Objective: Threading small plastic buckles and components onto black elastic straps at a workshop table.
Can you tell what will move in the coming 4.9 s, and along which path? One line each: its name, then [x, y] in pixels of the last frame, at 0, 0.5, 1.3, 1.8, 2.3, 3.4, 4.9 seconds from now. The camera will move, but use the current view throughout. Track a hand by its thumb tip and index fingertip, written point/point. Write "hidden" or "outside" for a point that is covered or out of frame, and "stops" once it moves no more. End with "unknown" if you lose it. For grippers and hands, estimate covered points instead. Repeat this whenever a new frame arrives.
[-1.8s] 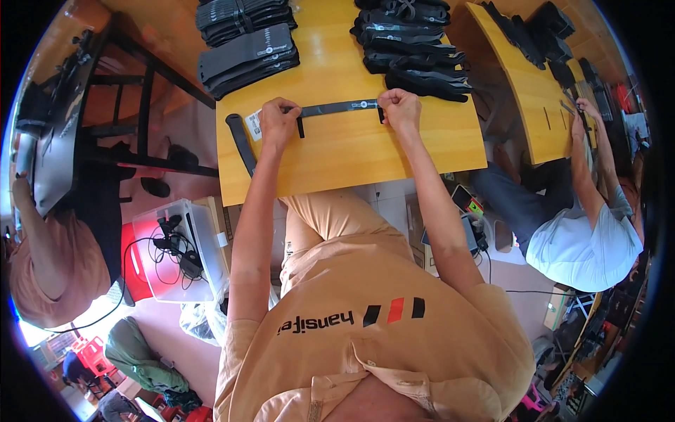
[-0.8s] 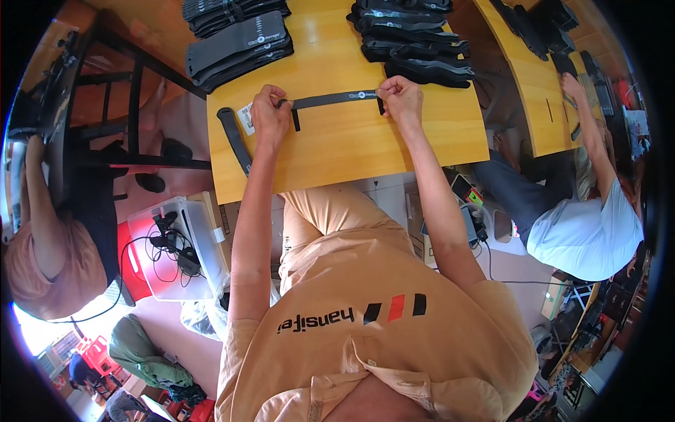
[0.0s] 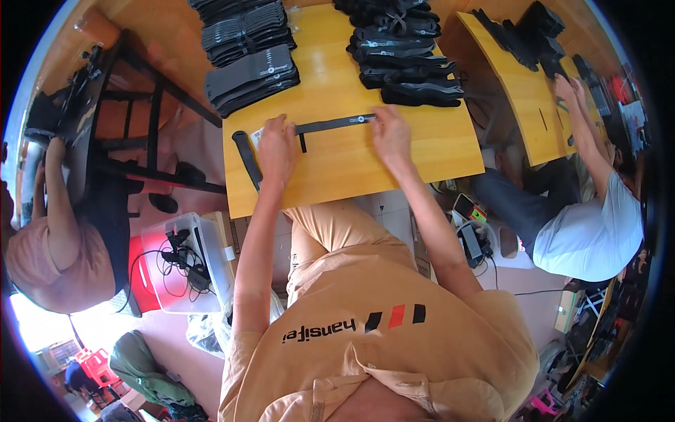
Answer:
bundle of black straps: [248, 159] [248, 159] [251, 179] [261, 193] [252, 193] [256, 188] [246, 209]
left hand: [286, 125]/[281, 118] [334, 151]/[315, 123] [263, 184]/[245, 179] [283, 186]/[287, 187] [297, 197]/[297, 192] [312, 200]/[303, 198] [291, 210]/[295, 216]
right hand: [373, 120]/[374, 112] [348, 146]/[360, 118] [365, 148]/[364, 140] [304, 225]/[294, 207] [324, 210]/[317, 203] [328, 208]/[325, 206] [305, 217]/[303, 213]

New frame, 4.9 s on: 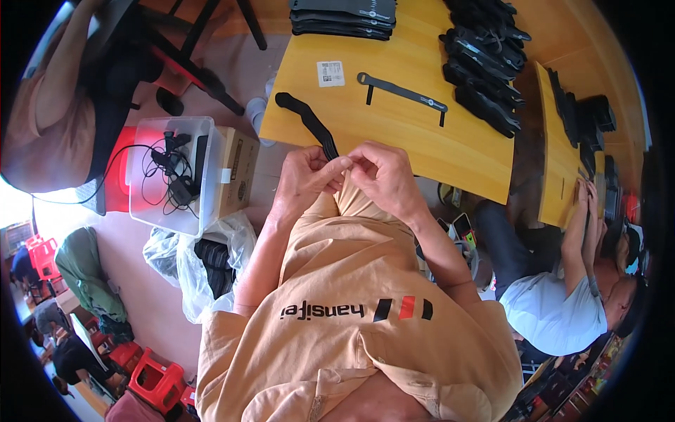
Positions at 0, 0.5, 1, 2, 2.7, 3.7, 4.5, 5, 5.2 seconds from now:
bundle of black straps: [316, 128] [311, 127] [310, 130] [336, 168] [331, 154] [301, 110] [301, 89] stops
black strap with white logo: hidden hidden hidden [349, 178] [345, 144] [558, 72] [421, 162] [394, 117] [395, 107]
left hand: [341, 153]/[338, 162] [333, 163]/[334, 176] [325, 165]/[328, 177] [323, 194]/[334, 209] [317, 177]/[320, 195] [299, 140]/[313, 153] [406, 176]/[402, 169] [360, 105]/[356, 108] [360, 92]/[357, 96]
right hand: [353, 167]/[353, 162] [344, 166]/[341, 161] [336, 169]/[338, 162] [362, 166]/[366, 181] [347, 130]/[352, 154] [550, 63]/[542, 50] [447, 167]/[442, 150] [443, 134]/[441, 135] [445, 124]/[441, 123]

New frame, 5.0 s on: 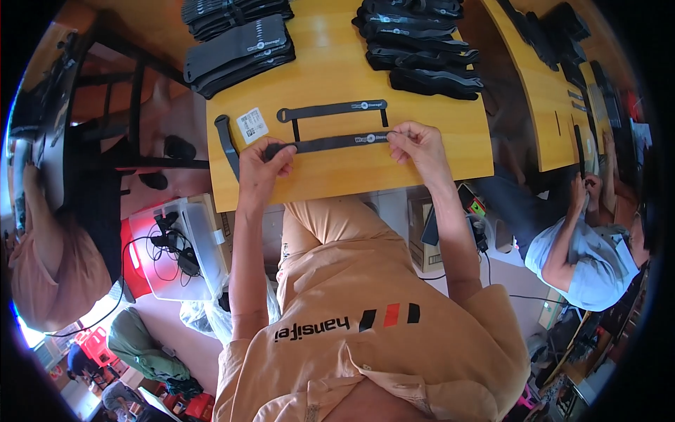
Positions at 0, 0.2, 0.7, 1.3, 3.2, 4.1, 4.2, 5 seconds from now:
black strap with white logo: [329, 142] [328, 128] [331, 116] stops
left hand: [290, 147]/[289, 149] [286, 131]/[287, 135] [289, 120]/[287, 123] [289, 123]/[287, 124] [287, 122]/[285, 126] stops
right hand: [389, 136]/[389, 136] [390, 122]/[386, 122] [389, 110]/[388, 113] stops

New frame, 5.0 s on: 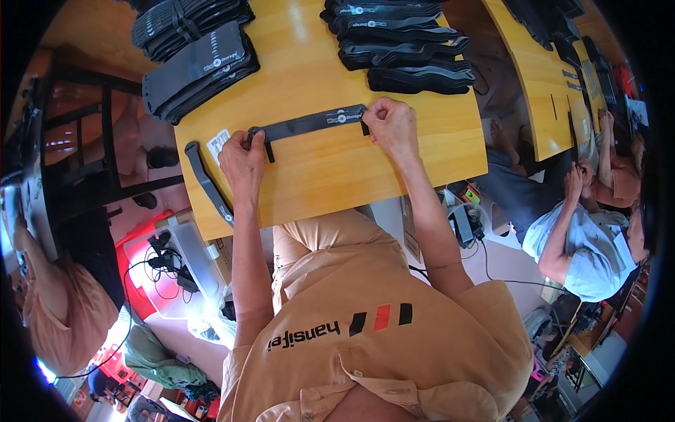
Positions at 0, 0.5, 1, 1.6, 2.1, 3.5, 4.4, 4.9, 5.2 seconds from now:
bundle of black straps: [207, 185] [207, 185] [207, 185] [207, 185] [207, 185] [231, 190] [224, 214] [223, 205] [223, 206]
left hand: [259, 133]/[255, 145] [259, 133]/[254, 145] [260, 130]/[252, 146] [263, 143]/[247, 129] [326, 151]/[307, 116] [240, 227]/[251, 218] [260, 230]/[268, 219] [273, 231]/[271, 224] [272, 227]/[267, 218]
right hand: [367, 114]/[369, 118] [367, 114]/[368, 118] [366, 111]/[370, 114] [377, 113]/[376, 111] [335, 151]/[336, 117] [260, 220]/[254, 197] [289, 251]/[284, 244] [292, 245]/[287, 238] [287, 240]/[282, 233]

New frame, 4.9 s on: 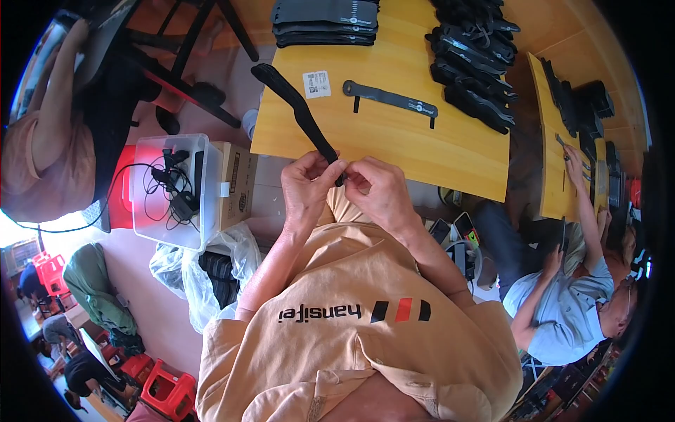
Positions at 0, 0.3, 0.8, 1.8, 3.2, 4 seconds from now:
bundle of black straps: [305, 119] [300, 122] [300, 126] [305, 137] [306, 135] [312, 129]
left hand: [341, 160]/[339, 156] [338, 160]/[333, 153] [343, 171]/[339, 156] [340, 168]/[344, 160] [346, 168]/[345, 156] [345, 175]/[351, 162]

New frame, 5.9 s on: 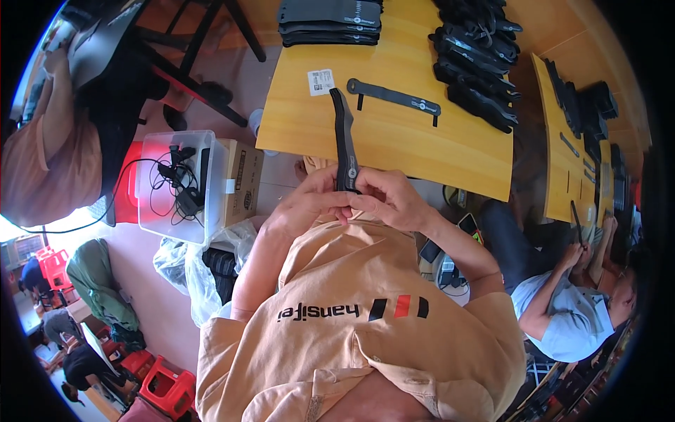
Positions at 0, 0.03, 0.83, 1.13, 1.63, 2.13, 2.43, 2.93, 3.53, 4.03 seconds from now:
bundle of black straps: [345, 142] [345, 143] [343, 147] [344, 152] [349, 181] [325, 179] [319, 174] [315, 170] [317, 220] [288, 111]
black strap with white logo: hidden hidden hidden [368, 202] [357, 205] [346, 207] [350, 195] [348, 204] [538, 88] [483, 97]
left hand: [352, 196]/[358, 184] [352, 196]/[357, 183] [350, 184]/[357, 186] [358, 198]/[362, 192] [323, 171]/[348, 214] [331, 191]/[342, 210] [333, 185]/[342, 206] [342, 206]/[338, 214] [268, 257]/[265, 269] [298, 128]/[316, 150]
right hand: [356, 194]/[365, 200] [356, 197]/[366, 199] [356, 203]/[361, 211] [375, 196]/[384, 215] [361, 206]/[368, 217] [351, 205]/[351, 219] [358, 184]/[367, 205] [360, 186]/[376, 206] [599, 123]/[594, 139] [542, 145]/[534, 157]

